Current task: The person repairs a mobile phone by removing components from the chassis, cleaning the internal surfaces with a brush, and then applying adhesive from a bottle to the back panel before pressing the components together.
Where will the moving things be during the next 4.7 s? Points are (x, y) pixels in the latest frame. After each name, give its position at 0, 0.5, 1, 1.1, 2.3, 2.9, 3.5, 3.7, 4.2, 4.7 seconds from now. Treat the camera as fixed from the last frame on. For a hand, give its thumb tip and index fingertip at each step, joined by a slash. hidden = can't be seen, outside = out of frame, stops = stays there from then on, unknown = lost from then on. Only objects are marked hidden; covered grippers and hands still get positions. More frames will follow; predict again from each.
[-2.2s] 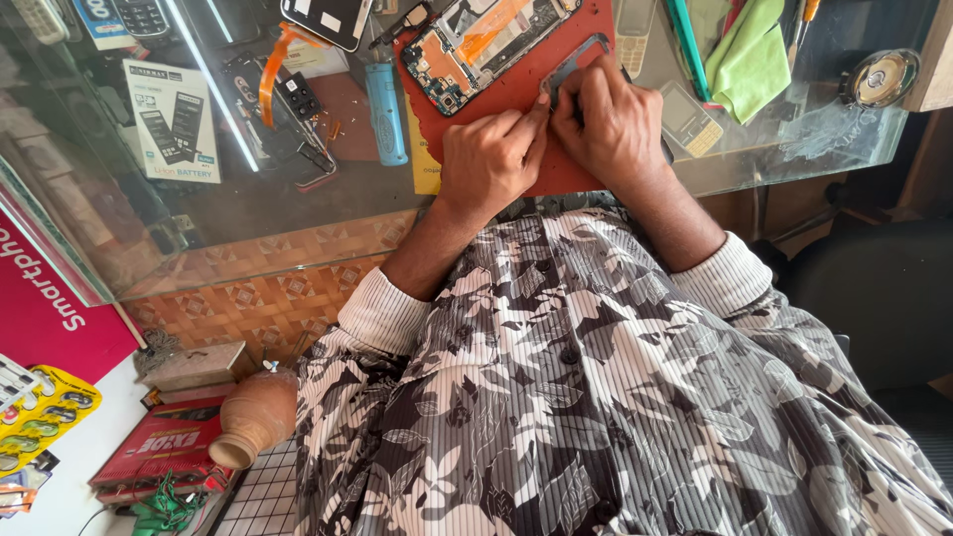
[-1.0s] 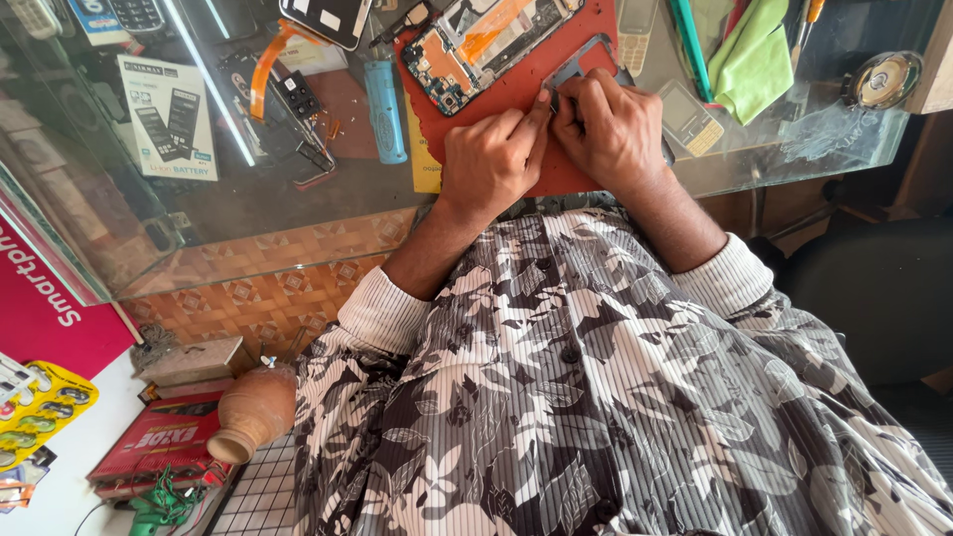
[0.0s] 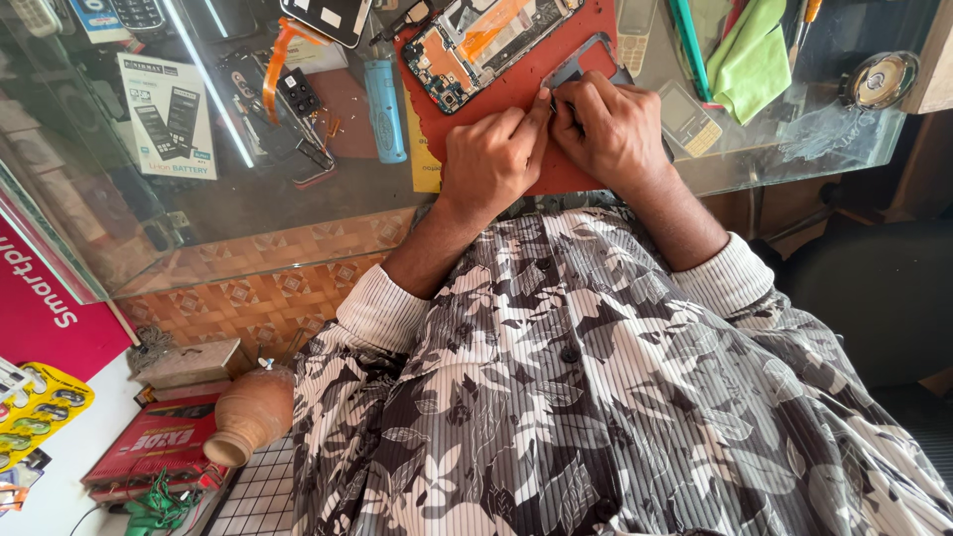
dark grey phone back panel: (587, 63) (585, 61) (584, 61) (584, 62) (581, 60) (579, 62) (592, 128) (591, 130) (567, 59) (559, 63)
left hand: (542, 120)/(545, 88) (542, 120)/(545, 87) (542, 122)/(545, 87) (543, 120)/(545, 87) (541, 120)/(543, 87) (541, 113)/(540, 88) (541, 97)/(534, 80) (541, 100)/(540, 80) (528, 104)/(526, 85) (526, 110)/(523, 88)
right hand: (560, 104)/(568, 99) (559, 104)/(565, 98) (561, 89)/(571, 90) (560, 105)/(568, 100) (570, 86)/(583, 92) (564, 93)/(577, 97) (558, 84)/(573, 77) (554, 85)/(571, 83) stops

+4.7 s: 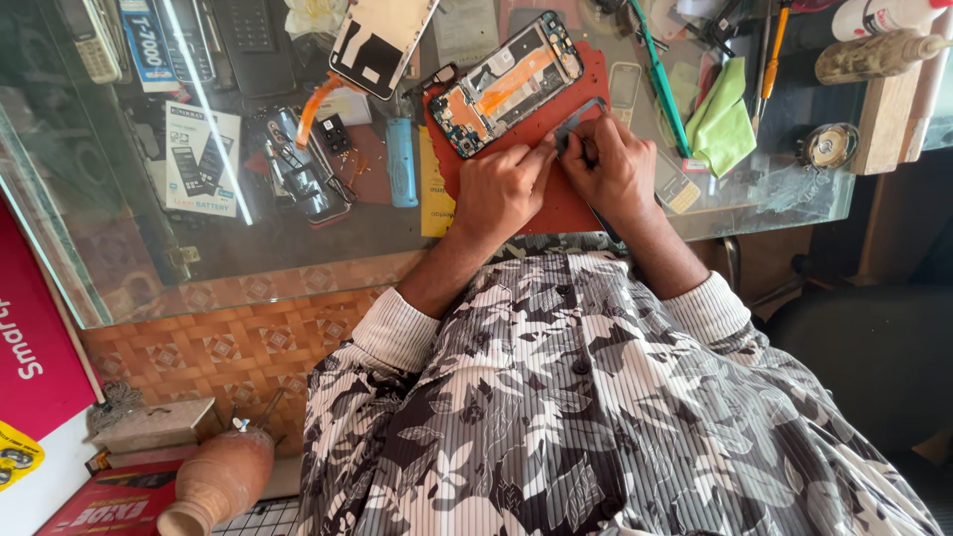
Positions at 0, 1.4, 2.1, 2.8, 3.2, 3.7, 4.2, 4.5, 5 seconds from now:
left hand: (551, 155)/(549, 137) (549, 158)/(550, 135) (541, 171)/(561, 123) (542, 174)/(562, 123) (544, 170)/(563, 122) (545, 171)/(564, 122) (555, 153)/(556, 130) (553, 152)/(548, 126) (552, 152)/(549, 126)

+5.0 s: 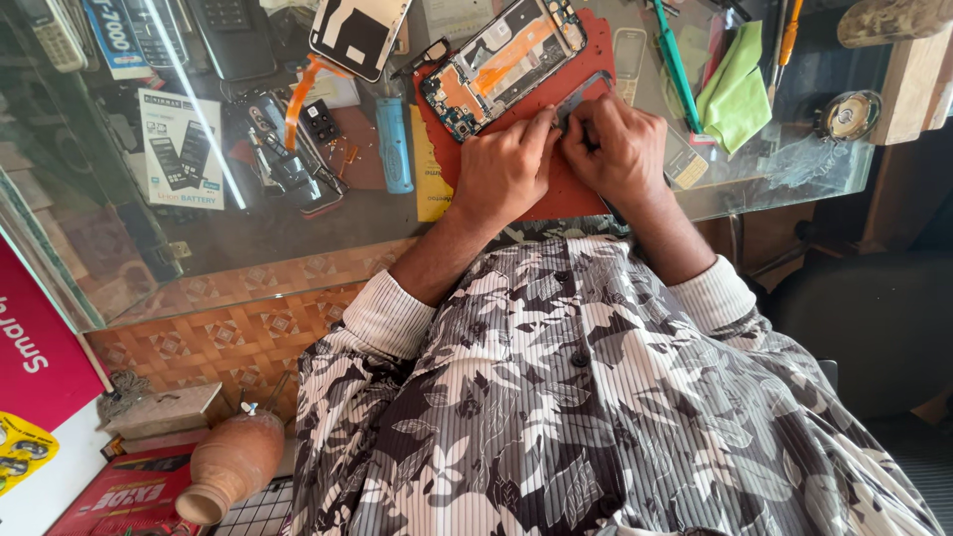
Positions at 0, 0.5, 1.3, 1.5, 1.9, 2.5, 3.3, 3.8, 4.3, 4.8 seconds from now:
dark grey phone back panel: (584, 94) (583, 97) (597, 164) stops
left hand: (554, 135)/(549, 108) (553, 136)/(551, 109) (579, 146)/(564, 132) (587, 162)/(572, 98) (590, 163)/(572, 111) stops
right hand: (574, 121)/(584, 120) (572, 122)/(582, 123) (593, 98)/(605, 101) (599, 93)/(612, 98) (605, 84)/(619, 95) (602, 89)/(619, 101) (607, 83)/(624, 96) stops

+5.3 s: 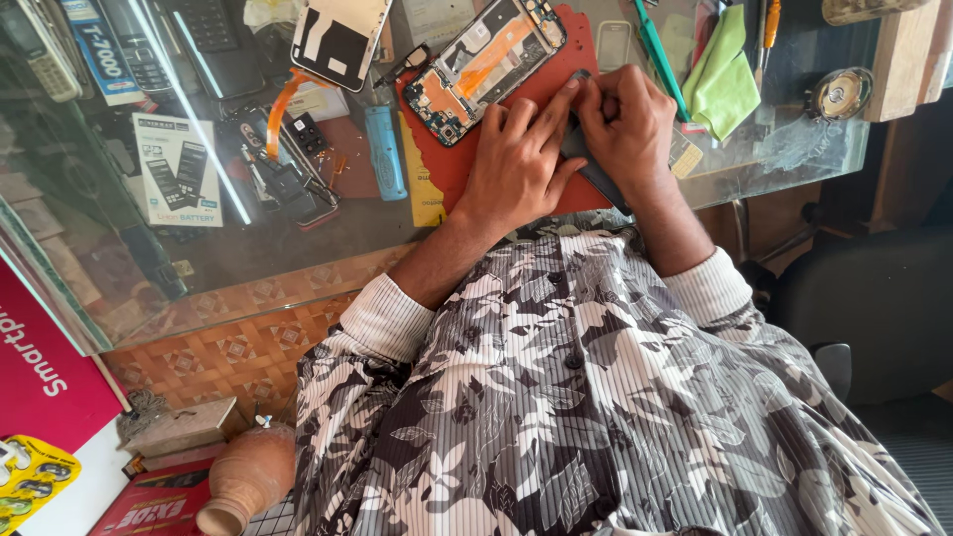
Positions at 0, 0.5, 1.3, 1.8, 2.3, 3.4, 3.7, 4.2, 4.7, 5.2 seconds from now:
dark grey phone back panel: (588, 161) (588, 160) (587, 156) (587, 153) (589, 154) (599, 145) (592, 170) (588, 174) stops
left hand: (582, 162)/(562, 105) (581, 162)/(561, 107) (582, 162)/(557, 111) (586, 165)/(561, 115) (585, 165)/(563, 121) (575, 145)/(532, 90) (559, 130)/(549, 96) (553, 123)/(555, 111) stops
right hand: (588, 80)/(605, 91) (589, 83)/(606, 92) (596, 71)/(609, 80) (593, 74)/(607, 84) (598, 70)/(612, 81) (623, 59)/(630, 68) (571, 109)/(579, 100) (572, 103)/(580, 98) (567, 113)/(577, 111) (564, 118)/(572, 112)

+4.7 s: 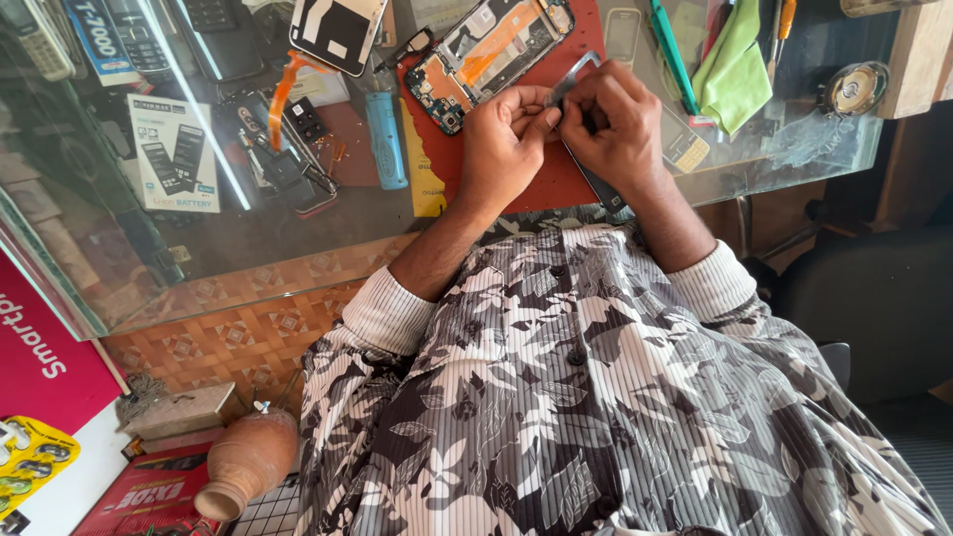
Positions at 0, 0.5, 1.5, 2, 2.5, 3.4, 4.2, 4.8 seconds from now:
dark grey phone back panel: (593, 170) (595, 172) (537, 139) (569, 107) (575, 111) (577, 114) (565, 138) (549, 120)
green toothbrush: (672, 46) (672, 46) (672, 46) (730, 15) (645, 95) (649, 102) (702, 110) (684, 104)
left hand: (555, 111)/(557, 101) (559, 112)/(558, 107) (530, 73)/(543, 47) (582, 162)/(570, 100) (581, 149)/(573, 97) (581, 147)/(572, 97) (604, 95)/(549, 41) (534, 78)/(514, 32)
right hand: (573, 103)/(583, 101) (570, 109)/(578, 102) (744, 22)/(742, 12) (698, 61)/(715, 44) (638, 157)/(632, 106) (633, 165)/(632, 102) (670, 158)/(669, 107) (652, 155)/(650, 102)

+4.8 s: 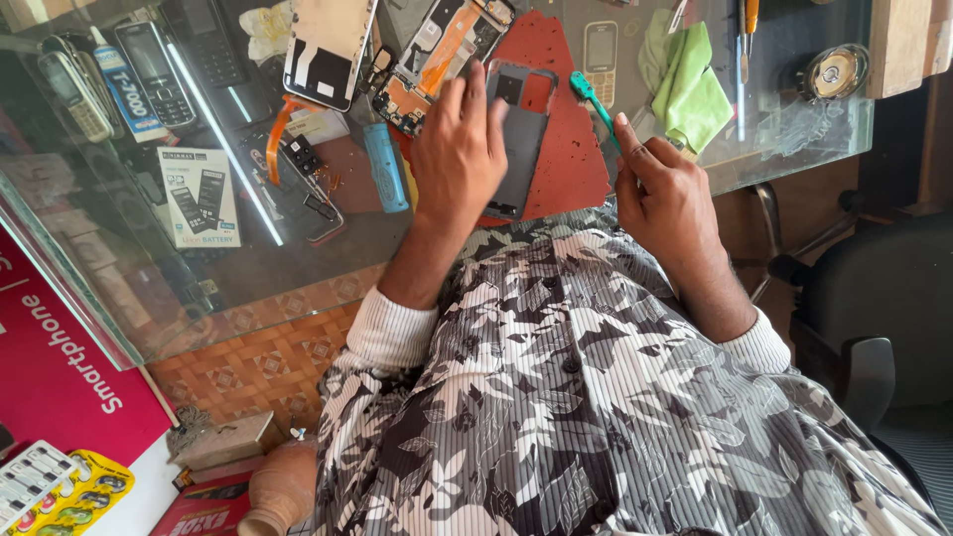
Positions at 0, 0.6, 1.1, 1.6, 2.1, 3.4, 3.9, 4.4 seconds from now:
dark grey phone back panel: (518, 143) (535, 138) (539, 138) (538, 139) (538, 135) (543, 139) (548, 141) (551, 146)
green toothbrush: (610, 127) (578, 125) (567, 106) (554, 94) (604, 114) (603, 187) (611, 211) (601, 171)
left hand: (502, 105)/(478, 66) (547, 172)/(512, 113) (551, 172)/(513, 113) (547, 174)/(517, 115) (555, 162)/(508, 109) (573, 174)/(528, 82) (553, 203)/(536, 88) (556, 199)/(532, 93)
right hand: (624, 164)/(613, 116) (599, 173)/(582, 120) (589, 155)/(576, 97) (577, 136)/(555, 83) (621, 160)/(611, 108) (622, 233)/(604, 177) (640, 253)/(613, 202) (628, 216)/(609, 160)

